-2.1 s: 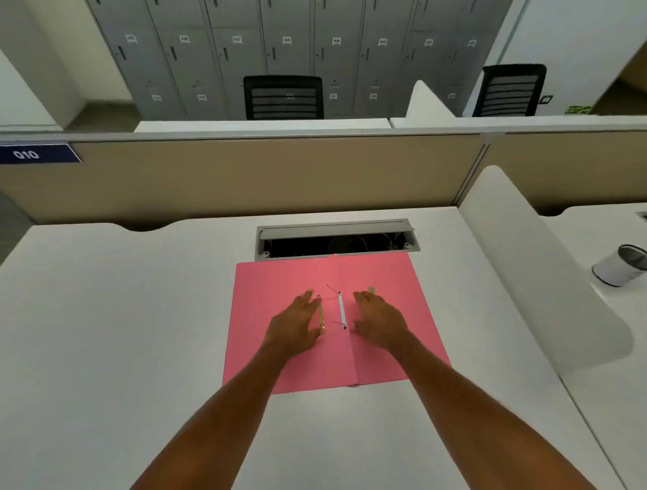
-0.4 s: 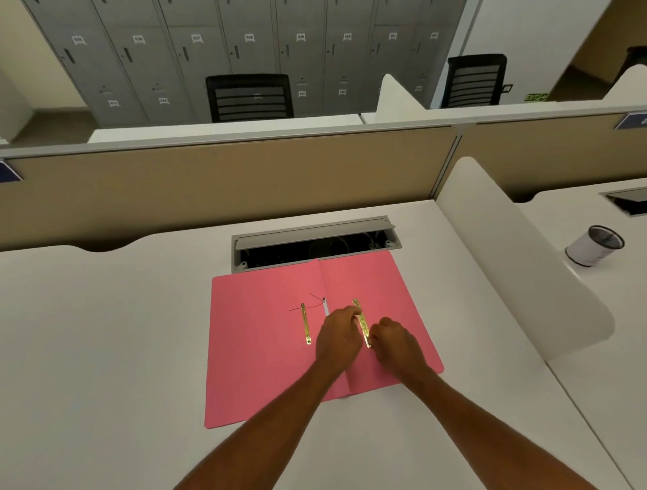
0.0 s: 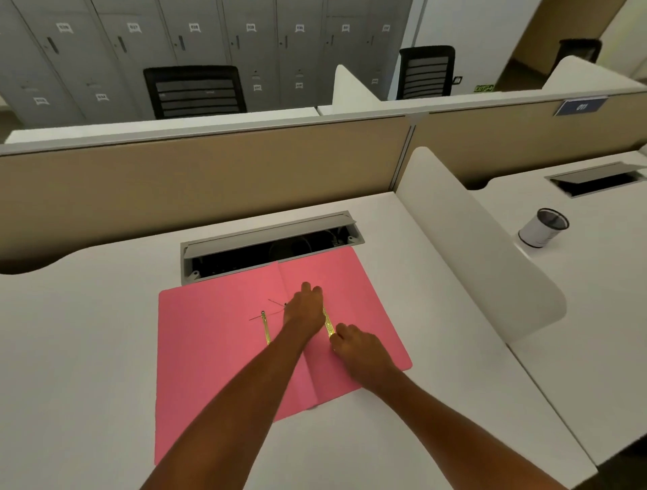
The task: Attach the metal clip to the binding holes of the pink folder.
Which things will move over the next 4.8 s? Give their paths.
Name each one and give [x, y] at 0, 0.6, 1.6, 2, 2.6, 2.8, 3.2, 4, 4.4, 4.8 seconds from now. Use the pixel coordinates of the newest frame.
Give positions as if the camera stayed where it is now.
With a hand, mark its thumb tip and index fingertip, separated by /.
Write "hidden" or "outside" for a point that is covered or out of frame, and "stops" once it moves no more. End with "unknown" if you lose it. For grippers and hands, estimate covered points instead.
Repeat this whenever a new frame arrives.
gold metal clip bar: [328, 321] [327, 322] [278, 317] [275, 322] [286, 317] [284, 318] [284, 320] [289, 320] stops
left hand: [313, 309]/[314, 297] [319, 307]/[319, 302] [279, 322]/[277, 321] [256, 348]/[265, 343] [276, 355]/[284, 344] [279, 354]/[285, 343] [283, 354]/[289, 343] [272, 341]/[276, 327] [269, 326]/[280, 301] [274, 328]/[284, 304]
right hand: [347, 346]/[342, 342] [343, 348]/[340, 344] [289, 348]/[288, 344] [285, 351]/[284, 346] [294, 347]/[294, 341] [293, 345]/[293, 339] [297, 346]/[293, 342] [298, 346]/[297, 345] [299, 344]/[298, 343] [301, 340]/[297, 338]

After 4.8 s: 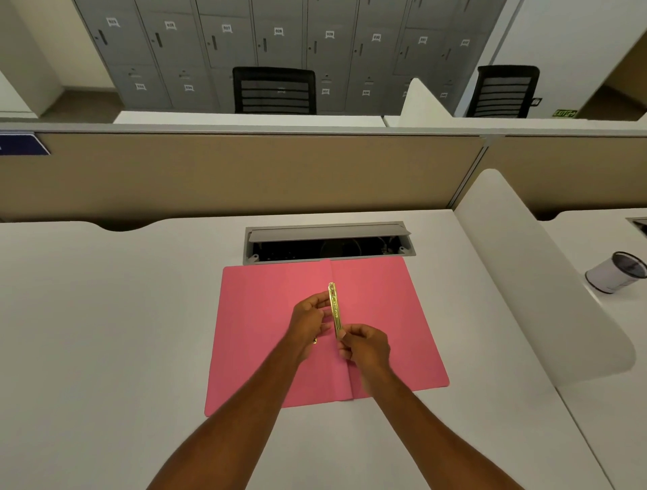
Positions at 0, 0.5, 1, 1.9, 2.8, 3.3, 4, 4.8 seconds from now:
gold metal clip bar: [335, 310] [334, 314] [335, 317] [336, 317] [337, 319] stops
left hand: [321, 319]/[332, 299] [320, 312]/[330, 298] [316, 318]/[322, 301] [333, 321]/[327, 321] [341, 328]/[331, 317] [339, 329]/[330, 312] [341, 339]/[332, 305] [342, 338]/[332, 306]
right hand: [344, 335]/[341, 333] [342, 339]/[338, 336] [344, 335]/[340, 328] [337, 327]/[338, 336] [350, 341]/[348, 336] [345, 349]/[344, 345] [346, 298]/[334, 292] [337, 292]/[335, 290]

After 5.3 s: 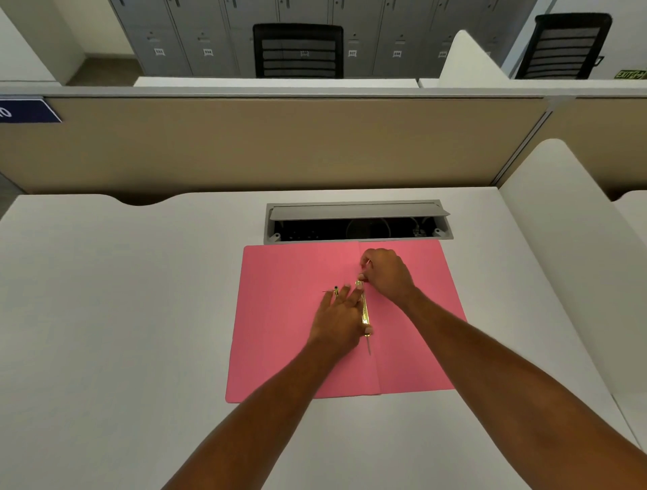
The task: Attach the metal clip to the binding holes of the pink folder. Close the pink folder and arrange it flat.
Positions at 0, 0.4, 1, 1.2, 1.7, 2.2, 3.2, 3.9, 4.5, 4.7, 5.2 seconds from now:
pink paper folder: [352, 315] [352, 315] [352, 315] [352, 315] [352, 315] [352, 315] [352, 315] [356, 317] [367, 318] [388, 321] [408, 300]
left hand: [368, 328]/[359, 291] [357, 320]/[361, 297] [345, 333]/[343, 299] [309, 357]/[292, 324] [291, 381]/[253, 345] [244, 361]/[221, 358] [250, 391]/[225, 389] [245, 381]/[238, 374] [256, 356]/[280, 354] [305, 355]/[332, 333] [370, 380]/[368, 335]
right hand: [368, 269]/[367, 270] [375, 293]/[369, 288] [343, 360]/[365, 325] [343, 360]/[366, 323] [314, 414]/[335, 369] [308, 421]/[336, 379] [281, 410]/[325, 360] [283, 410]/[324, 360] [304, 385]/[316, 348] [330, 367]/[343, 333] [398, 360]/[414, 340]

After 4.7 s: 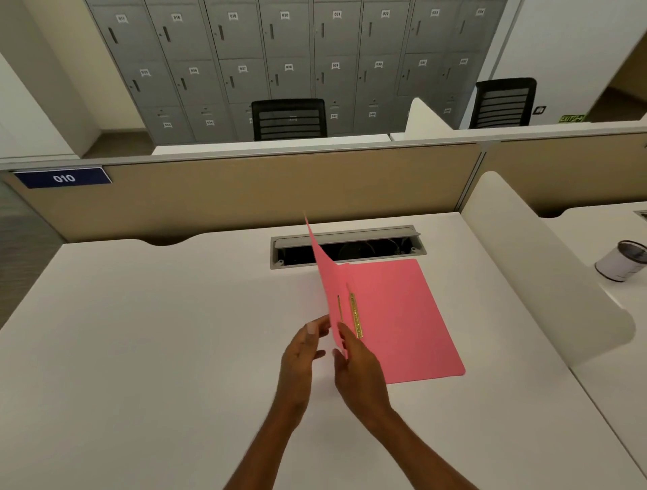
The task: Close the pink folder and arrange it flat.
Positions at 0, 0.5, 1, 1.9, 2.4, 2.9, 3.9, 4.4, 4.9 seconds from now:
pink paper folder: [376, 317] [392, 303] [397, 313] [397, 315] [398, 317] [355, 299] [217, 274] [223, 269] [224, 266]
left hand: [311, 327]/[330, 316] [365, 366]/[361, 329] [365, 368]/[358, 334] [361, 343]/[340, 330] [378, 367]/[365, 338] [337, 352]/[315, 321] [174, 320]/[171, 311] [180, 309]/[179, 302] [183, 304]/[180, 296]
right hand: [331, 349]/[339, 322] [385, 343]/[397, 327] [429, 345]/[456, 325] [408, 352]/[426, 323] [406, 349]/[425, 324] [397, 341]/[414, 321] [261, 313]/[263, 314] [261, 310]/[260, 306] [260, 306]/[259, 304]

